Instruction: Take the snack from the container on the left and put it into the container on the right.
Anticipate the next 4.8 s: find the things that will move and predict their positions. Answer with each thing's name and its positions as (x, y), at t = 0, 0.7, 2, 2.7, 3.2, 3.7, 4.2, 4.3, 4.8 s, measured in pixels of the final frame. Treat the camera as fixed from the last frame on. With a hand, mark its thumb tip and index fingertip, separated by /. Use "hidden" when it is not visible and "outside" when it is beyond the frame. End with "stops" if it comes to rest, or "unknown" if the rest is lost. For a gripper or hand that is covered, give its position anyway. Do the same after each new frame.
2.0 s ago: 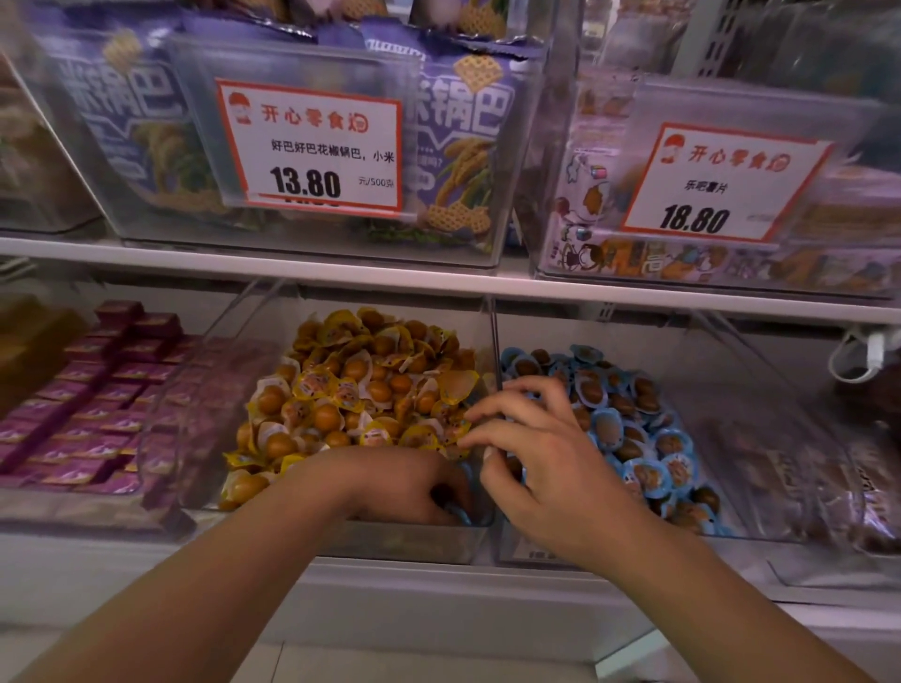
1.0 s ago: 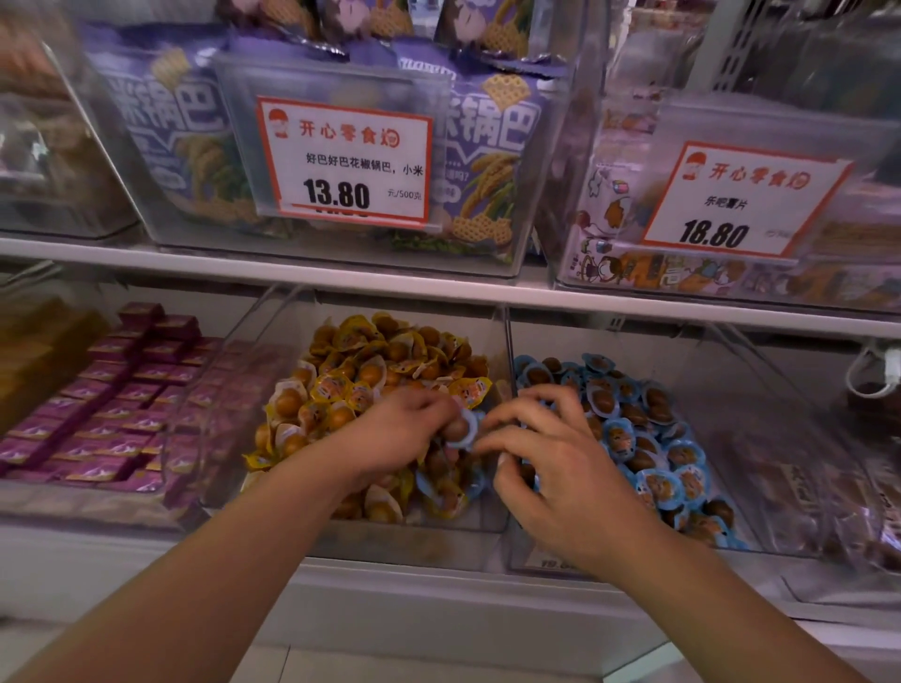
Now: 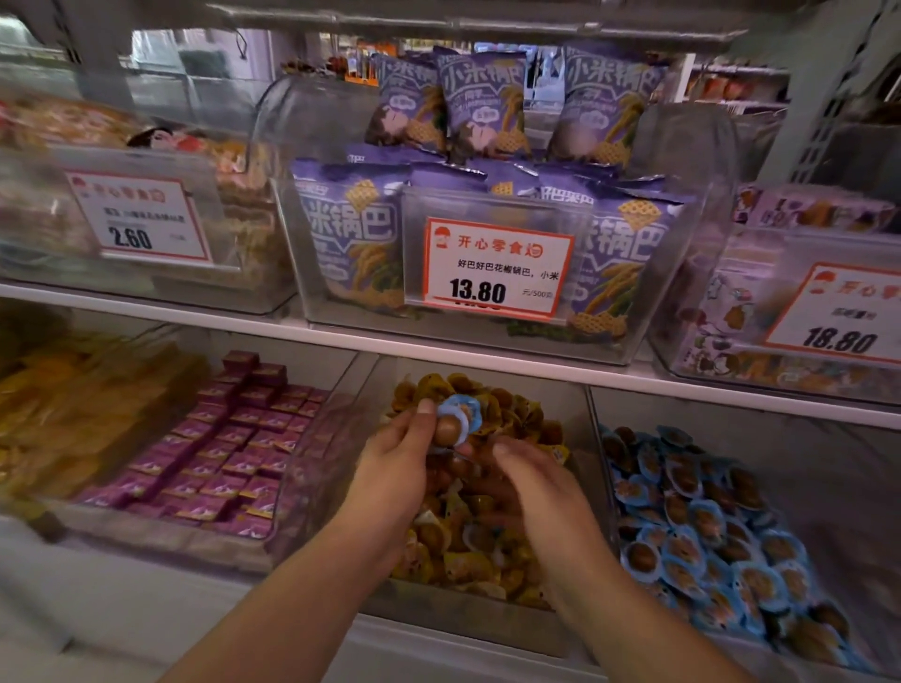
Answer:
bunch of blue-wrapped quail egg snacks: (455, 421) (662, 461) hidden hidden hidden hidden hidden hidden hidden
blue-wrapped quail egg snack: hidden hidden hidden (473, 494) (384, 482) (367, 486) (370, 491) (376, 493) (383, 493)
left hand: (427, 401)/(455, 409) (634, 513)/(631, 428) (401, 510)/(426, 499) (417, 456)/(424, 437) (390, 491)/(415, 453) (372, 487)/(400, 459) (377, 495)/(405, 469) (385, 487)/(411, 470) (389, 493)/(418, 473)
right hand: (489, 446)/(474, 441) (667, 444)/(638, 429) (490, 568)/(483, 519) (451, 469)/(439, 462) (467, 560)/(447, 571) (455, 587)/(460, 592) (456, 569)/(461, 570) (460, 495)/(463, 494) (402, 545)/(396, 586)

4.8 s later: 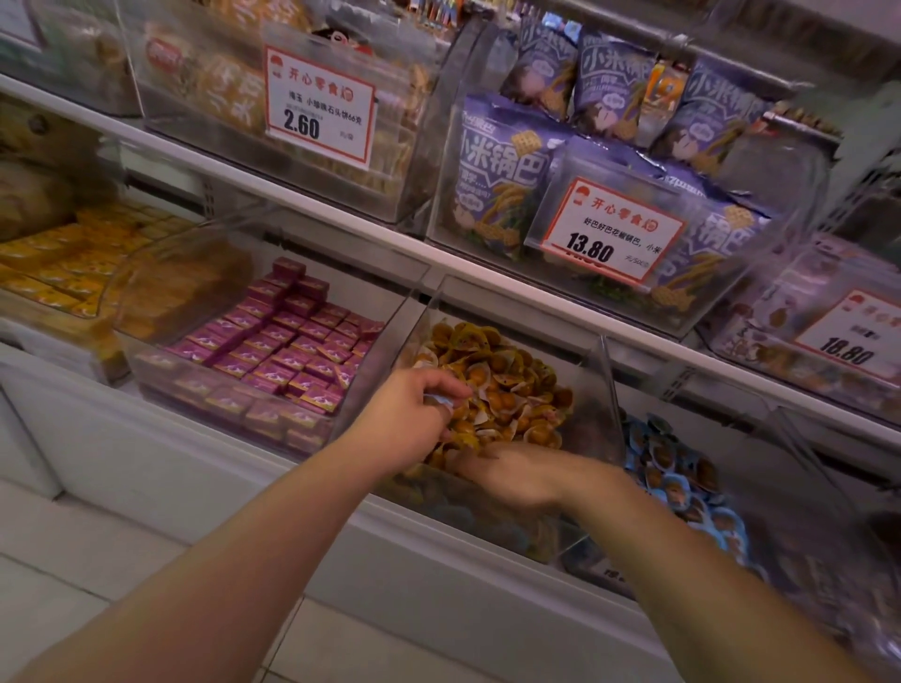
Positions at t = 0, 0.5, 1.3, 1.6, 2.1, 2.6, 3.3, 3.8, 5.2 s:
left hand: (443, 404)/(470, 393) (454, 403)/(475, 384) (521, 428)/(527, 431) (471, 405)/(496, 393) (401, 387)/(420, 358) (396, 399)/(416, 372) (414, 395)/(436, 378) (414, 397)/(437, 382) (499, 432)/(496, 409)
right hand: (446, 448)/(431, 480) (487, 451)/(494, 453) (711, 494)/(694, 486) (717, 468)/(688, 456) (404, 458)/(412, 378) (491, 448)/(487, 393) (468, 460)/(453, 471) (427, 465)/(418, 487) (535, 387)/(515, 397)

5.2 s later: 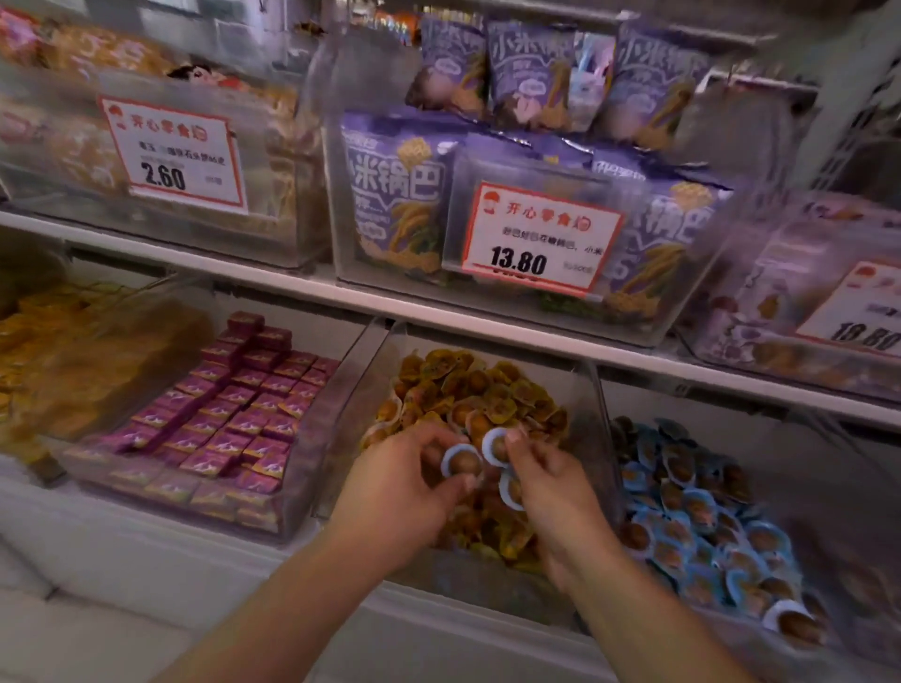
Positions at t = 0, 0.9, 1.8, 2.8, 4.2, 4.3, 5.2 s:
bunch of blue-wrapped quail egg snacks: (481, 459) (477, 437) hidden hidden hidden hidden hidden
pair of blue-wrapped quail egg snacks: hidden hidden hidden hidden (607, 448) (629, 447) hidden
left hand: (472, 481)/(464, 456) (442, 416)/(454, 421) (530, 466)/(548, 453) (504, 539)/(507, 560) (543, 414)/(597, 482) (549, 416)/(594, 476) (551, 567)/(544, 562)
right hand: (509, 422)/(487, 437) (511, 442)/(498, 432) (756, 457)/(746, 440) (588, 503)/(556, 495) (604, 452)/(607, 426) (621, 446)/(632, 434) (623, 503)/(613, 489)

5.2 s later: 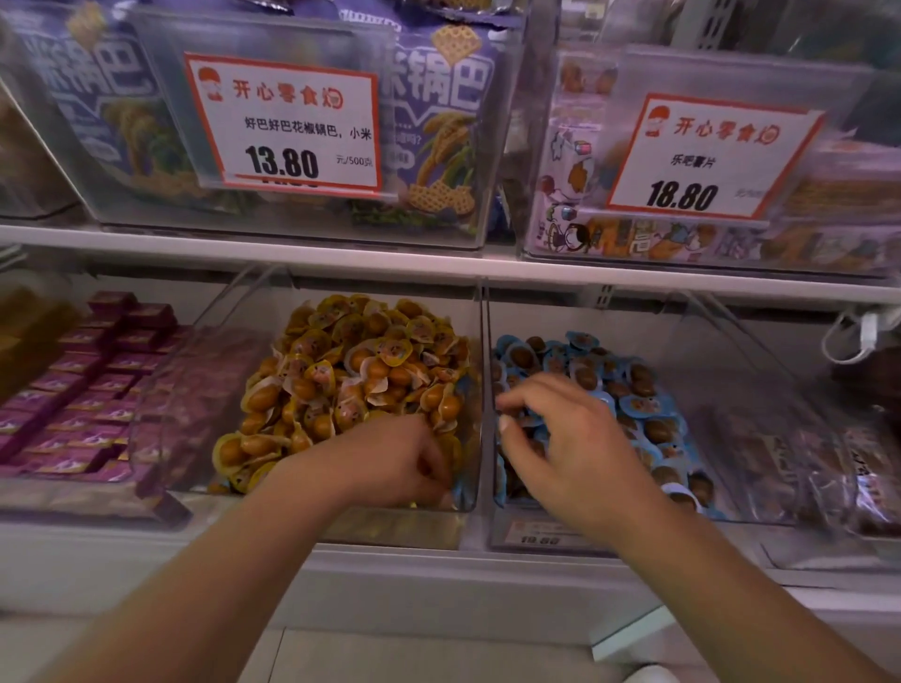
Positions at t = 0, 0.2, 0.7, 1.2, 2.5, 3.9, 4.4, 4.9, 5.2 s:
blue-wrapped quail egg snack: hidden hidden (423, 426) (88, 381) (112, 394) (354, 389) hidden hidden hidden
left hand: (452, 493)/(449, 490) (439, 495)/(451, 488) (448, 442)/(422, 449) (105, 373)/(116, 410) (125, 391)/(141, 378) (358, 389)/(369, 339) (339, 423)/(323, 446) (328, 476)/(322, 492) (303, 463)/(331, 406)
right hand: (504, 418)/(496, 407) (513, 402)/(500, 396) (509, 358)/(482, 354) (229, 453)/(229, 446) (240, 466)/(236, 479) (351, 348)/(310, 366) (614, 295)/(593, 312) (380, 407)/(368, 404) (342, 421)/(304, 406)

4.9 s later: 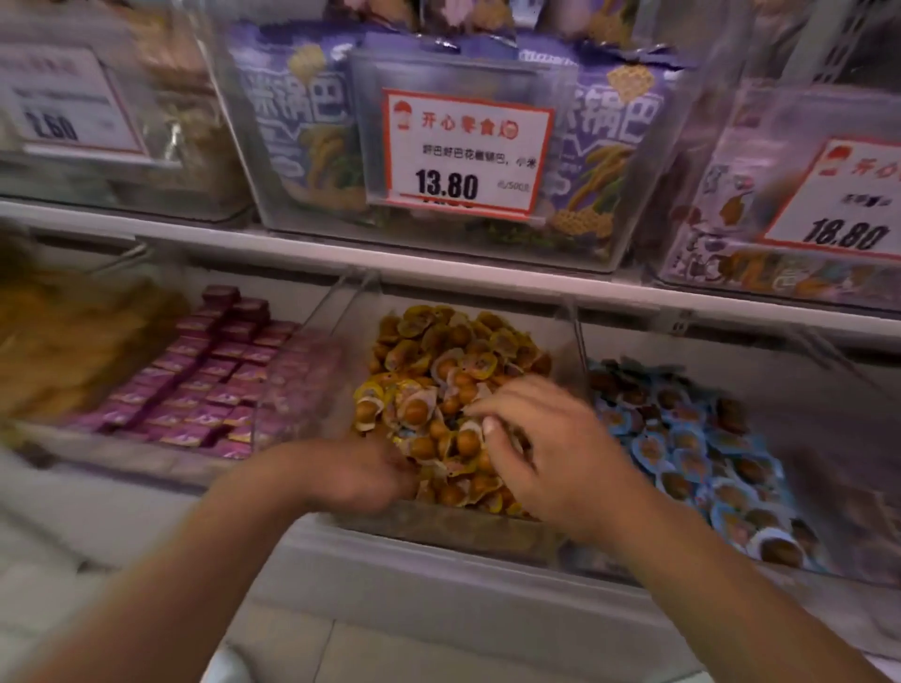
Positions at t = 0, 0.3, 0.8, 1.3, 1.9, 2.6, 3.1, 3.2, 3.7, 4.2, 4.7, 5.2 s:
blue-wrapped quail egg snack: hidden hidden (292, 404) (286, 419) (365, 396) (318, 375) (340, 381) (352, 386) (400, 366) (523, 361) hidden hidden
blue-wrapped quail egg snack: hidden hidden hidden hidden hidden hidden (425, 383) (450, 382) (453, 393) (568, 363) hidden hidden
left hand: (414, 477)/(404, 491) (399, 462)/(425, 410) (283, 355)/(305, 344) (273, 371)/(296, 362) (404, 402)/(395, 361) (345, 364)/(341, 364) (353, 374)/(362, 360) (362, 380)/(374, 361) (415, 359)/(419, 351) (538, 417)/(502, 314) (431, 377)/(453, 372) (316, 382)/(342, 359)
right hand: (485, 416)/(467, 412) (434, 425)/(398, 407) (366, 472)/(376, 421) (399, 499)/(395, 479) (372, 373)/(376, 392) (436, 431)/(459, 418) (409, 417)/(408, 410) (439, 405)/(430, 396) (471, 401)/(455, 416) (516, 350)/(510, 335) (724, 367)/(702, 351) (361, 437)/(357, 387)

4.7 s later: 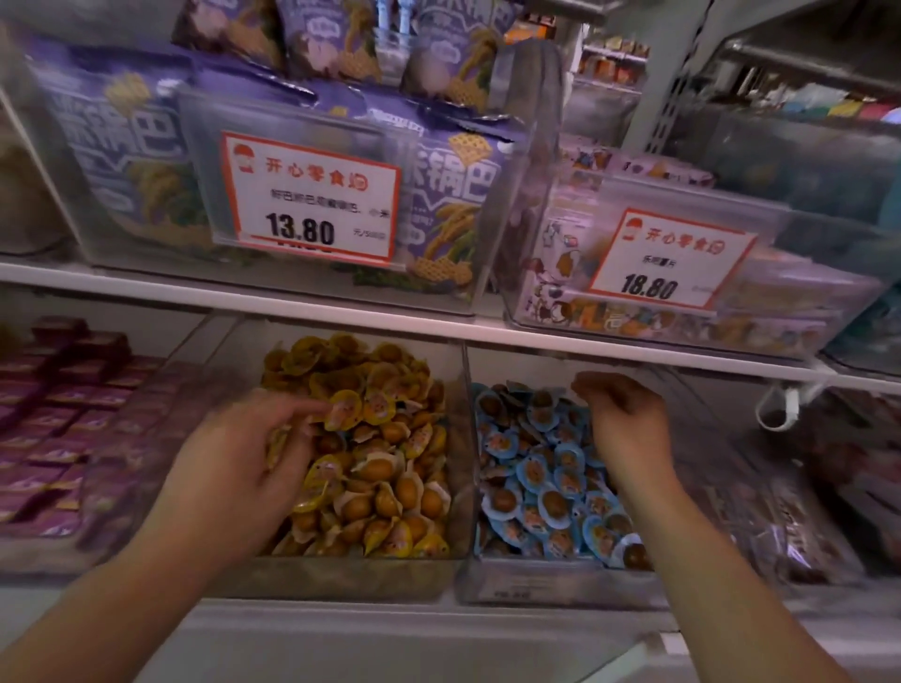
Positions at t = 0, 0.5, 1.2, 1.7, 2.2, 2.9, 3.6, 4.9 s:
blue-wrapped quail egg snack: hidden hidden hidden hidden (273, 434) (277, 399) (200, 386) (301, 505)
left hand: (307, 420)/(333, 412) (169, 433)/(207, 404) (176, 431)/(209, 397) (176, 430)/(211, 399) (193, 426)/(224, 399) (253, 383)/(262, 388) (182, 359)/(203, 371) (338, 500)/(333, 478)
right hand: (589, 391)/(571, 378) (235, 488)/(234, 430) (262, 453)/(249, 431) (272, 476)/(271, 451) (249, 462)/(259, 437) (332, 491)/(352, 488) (321, 441)/(312, 424) (349, 412)/(348, 418)

